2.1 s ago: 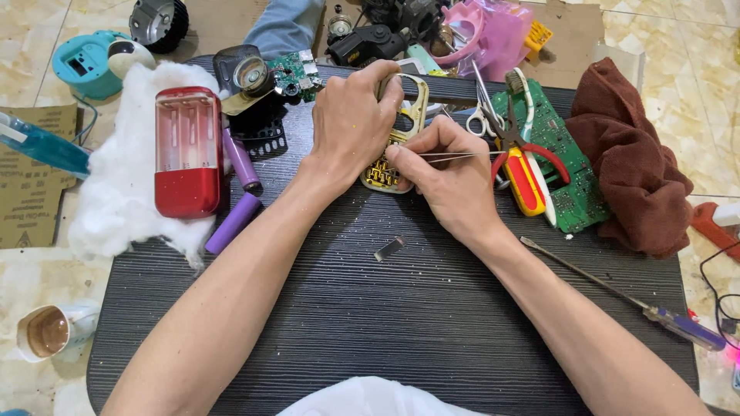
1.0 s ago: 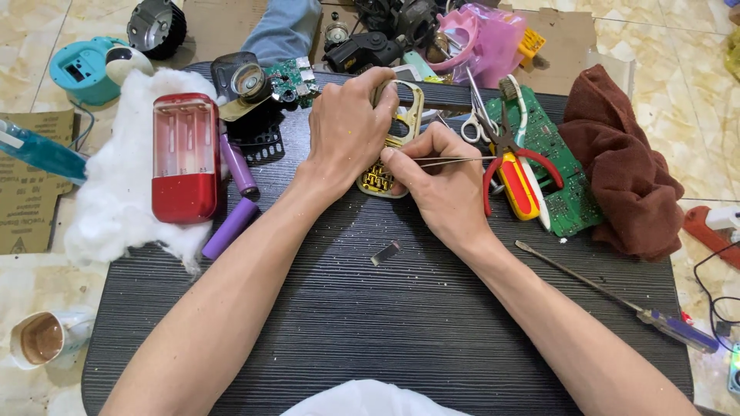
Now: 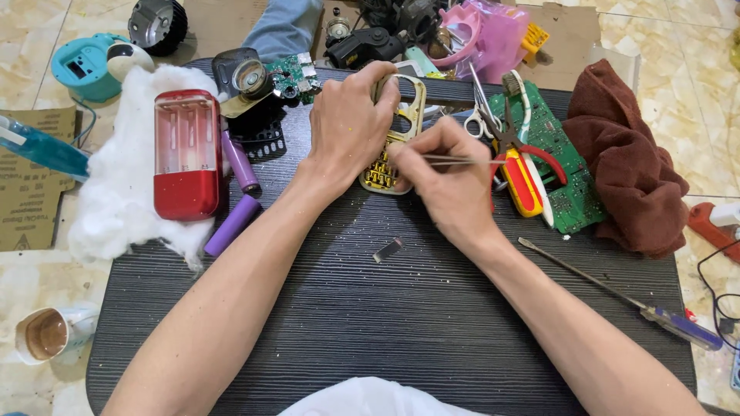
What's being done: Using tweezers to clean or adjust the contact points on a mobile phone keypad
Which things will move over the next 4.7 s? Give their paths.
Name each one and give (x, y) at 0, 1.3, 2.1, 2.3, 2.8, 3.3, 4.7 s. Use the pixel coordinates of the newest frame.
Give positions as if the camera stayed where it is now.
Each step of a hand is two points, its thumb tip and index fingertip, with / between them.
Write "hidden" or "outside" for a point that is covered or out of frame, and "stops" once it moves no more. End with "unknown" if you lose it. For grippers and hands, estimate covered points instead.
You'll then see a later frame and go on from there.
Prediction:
right hand: (389, 147)/(410, 161) (406, 155)/(421, 158) stops

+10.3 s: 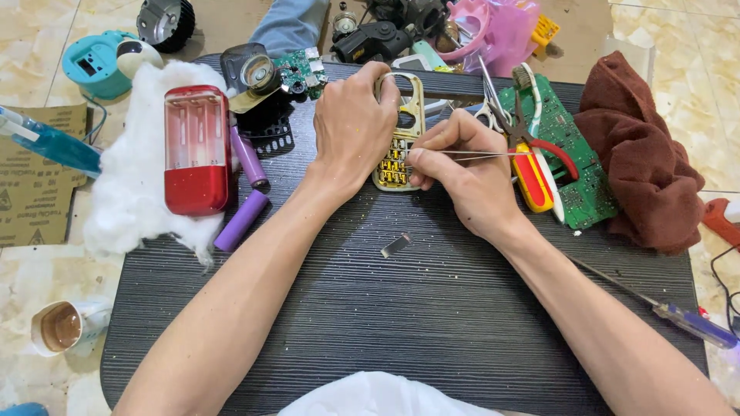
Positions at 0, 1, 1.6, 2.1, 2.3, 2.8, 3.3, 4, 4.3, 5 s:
right hand: (408, 152)/(433, 158) (410, 140)/(427, 148) stops

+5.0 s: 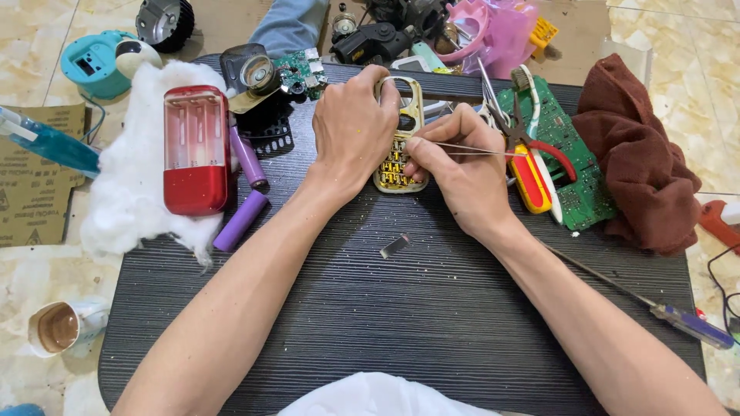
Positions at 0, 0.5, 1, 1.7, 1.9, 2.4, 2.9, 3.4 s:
gold phone faceplate with keypad: (399, 135) (400, 135) (385, 123) (398, 154) (399, 162) (401, 186) (398, 180) (397, 178)
metal tweezers: (459, 148) (459, 148) (470, 146) (490, 142) (493, 141) (483, 140) (483, 138) (477, 139)
left hand: (387, 81)/(390, 84) (387, 80)/(390, 80) (347, 86)/(349, 46) (432, 179)/(398, 128) (434, 188)/(392, 136) (432, 183)/(406, 133) (430, 176)/(396, 131) (430, 175)/(392, 139)
right hand: (407, 139)/(426, 147) (408, 141)/(425, 147) (426, 135)/(447, 142) (443, 116)/(460, 121) (443, 119)/(457, 123) (437, 127)/(446, 122) (432, 131)/(445, 135) (428, 130)/(441, 138)

